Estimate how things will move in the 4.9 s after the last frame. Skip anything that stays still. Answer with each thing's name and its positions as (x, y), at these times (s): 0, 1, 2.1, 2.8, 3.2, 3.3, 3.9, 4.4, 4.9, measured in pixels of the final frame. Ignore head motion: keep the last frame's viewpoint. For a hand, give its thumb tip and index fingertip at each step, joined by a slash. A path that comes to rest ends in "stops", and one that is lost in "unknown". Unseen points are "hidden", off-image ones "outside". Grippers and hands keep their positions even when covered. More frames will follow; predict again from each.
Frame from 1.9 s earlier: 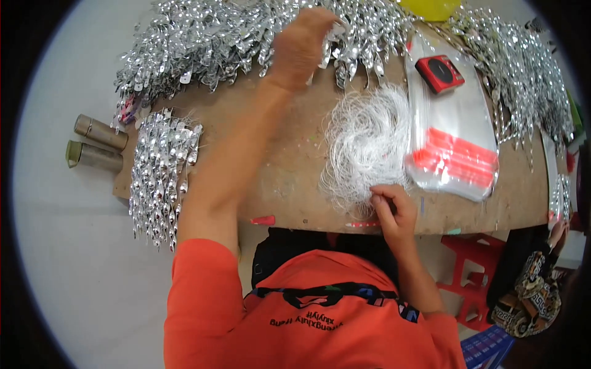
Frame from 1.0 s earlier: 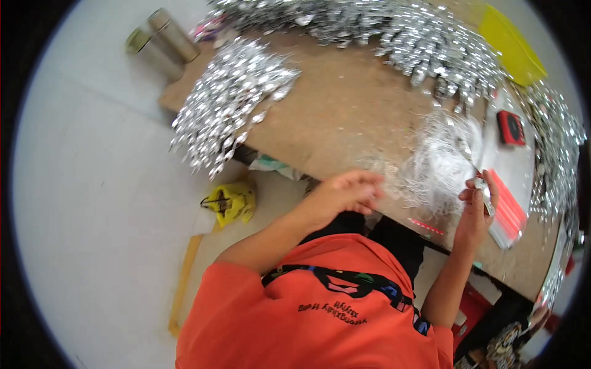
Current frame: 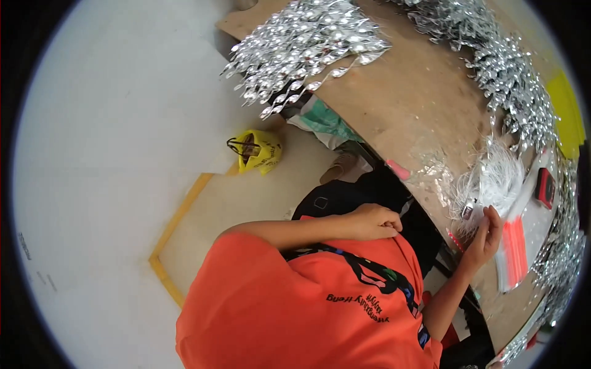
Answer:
yellow bag with black handles: (258, 151) (258, 151) (259, 150) (269, 150) (263, 151) (262, 152) (258, 165) (261, 161) (261, 161)
clear plastic bag with red strip: hidden hidden hidden hidden hidden hidden hidden (203, 155) (414, 294)
left hand: (394, 234)/(397, 229) (385, 254)/(393, 244) (245, 151)/(249, 148) (266, 151)/(265, 153) (263, 149)/(260, 144) (265, 151)/(264, 148) (230, 138)/(230, 139) (136, 133)/(141, 132) (274, 92)/(295, 83)
right hand: (486, 219)/(491, 209) (496, 215)/(499, 205) (455, 244)/(459, 232) (437, 235)/(435, 226) (432, 234)/(431, 226) (432, 231)/(430, 224) (430, 222)/(428, 214) (388, 230)/(395, 209) (467, 340)/(499, 331)

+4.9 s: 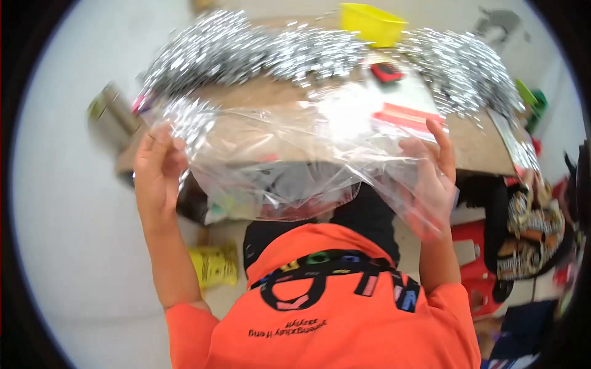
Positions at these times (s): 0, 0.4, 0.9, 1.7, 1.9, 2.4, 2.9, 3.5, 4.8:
clear plastic bag with red strip: (295, 161) (456, 190) (455, 201) (502, 176) (505, 174) (482, 170) (481, 185) (386, 207) (461, 182)
green guava: hidden (565, 271) (565, 271) (565, 271) (565, 271) (474, 250) (470, 220) (365, 212) (419, 187)
left hand: (159, 134)/(166, 129) (358, 139)/(354, 143) (407, 107)/(404, 86) (485, 195)/(489, 193) (474, 197)/(480, 198) (452, 268)/(503, 206) (460, 258)/(504, 231) (392, 260)/(402, 253) (432, 191)/(455, 165)
right hand: (417, 160)/(424, 126) (520, 194)/(518, 196) (505, 213)/(501, 215) (523, 195)/(497, 208) (523, 203)/(498, 217) (513, 209)/(487, 218) (511, 183)/(486, 188) (427, 217)/(426, 220) (433, 196)/(423, 180)

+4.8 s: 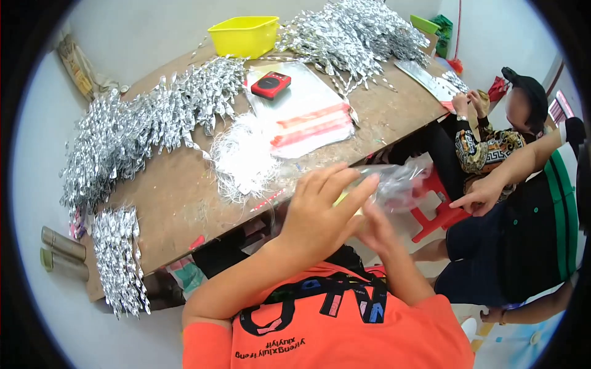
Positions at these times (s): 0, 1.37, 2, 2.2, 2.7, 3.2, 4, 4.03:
clear plastic bag with red strip: (383, 187) (377, 109) (363, 114) (363, 114) (363, 114) (363, 114) (392, 124) (393, 125)
green guava: (345, 200) (358, 100) (358, 100) (358, 100) (358, 100) (358, 100) (412, 109) (412, 111)
left hand: (354, 215)/(366, 182) (225, 231)/(226, 222) (211, 231)/(208, 220) (217, 221)/(215, 210) (221, 210)/(220, 198) (219, 208)/(217, 197) (215, 213)/(216, 204) (215, 212)/(216, 203)
right hand: (363, 204)/(347, 190) (376, 139)/(378, 129) (368, 122)/(367, 112) (316, 131)/(310, 121) (256, 183)/(246, 176) (358, 98)/(363, 83) (433, 102)/(405, 98) (435, 104)/(407, 99)

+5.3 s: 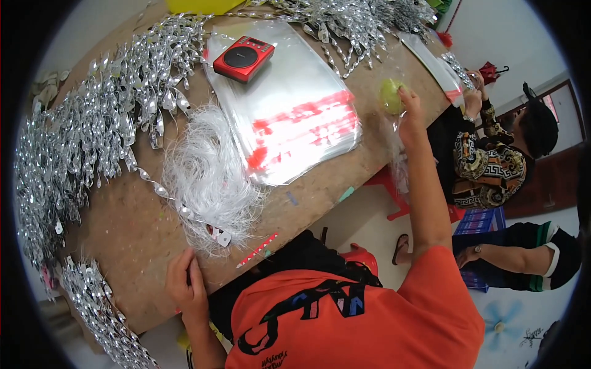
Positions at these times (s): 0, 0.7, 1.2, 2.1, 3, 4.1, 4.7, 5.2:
twisted silver foil strip: (166, 195) (166, 195) (166, 195) (166, 195) (172, 200) (216, 259) (211, 272) (227, 245)
green guava: (392, 96) (379, 103) (372, 102) stops
single white string: hidden hidden hidden hidden (255, 222) (227, 248) (218, 262) (247, 244)
left hand: (192, 264)/(189, 252) (191, 263)/(188, 252) (189, 268)/(186, 255) (189, 271)/(182, 259) (189, 224)/(191, 218) (229, 273)/(221, 265) (224, 267)/(226, 265) (227, 267)/(221, 237)
right hand: (397, 91)/(401, 88) (377, 97)/(391, 80) (417, 145)/(422, 128) (251, 189)/(252, 199) (260, 218)/(255, 214) (237, 263)/(237, 258) (241, 268)/(235, 259) (261, 240)/(259, 241)

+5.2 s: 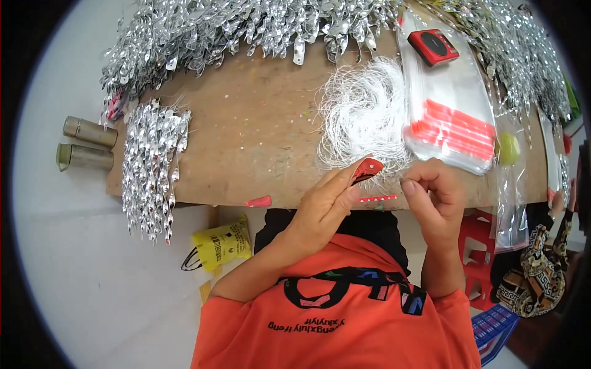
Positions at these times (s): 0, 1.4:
twisted silver foil strip: (364, 173) (353, 205)
single white string: (395, 180) (372, 191)
left hand: (357, 190)/(363, 163) (362, 217)/(368, 188)
right hand: (409, 184)/(409, 184) (379, 192)/(380, 179)

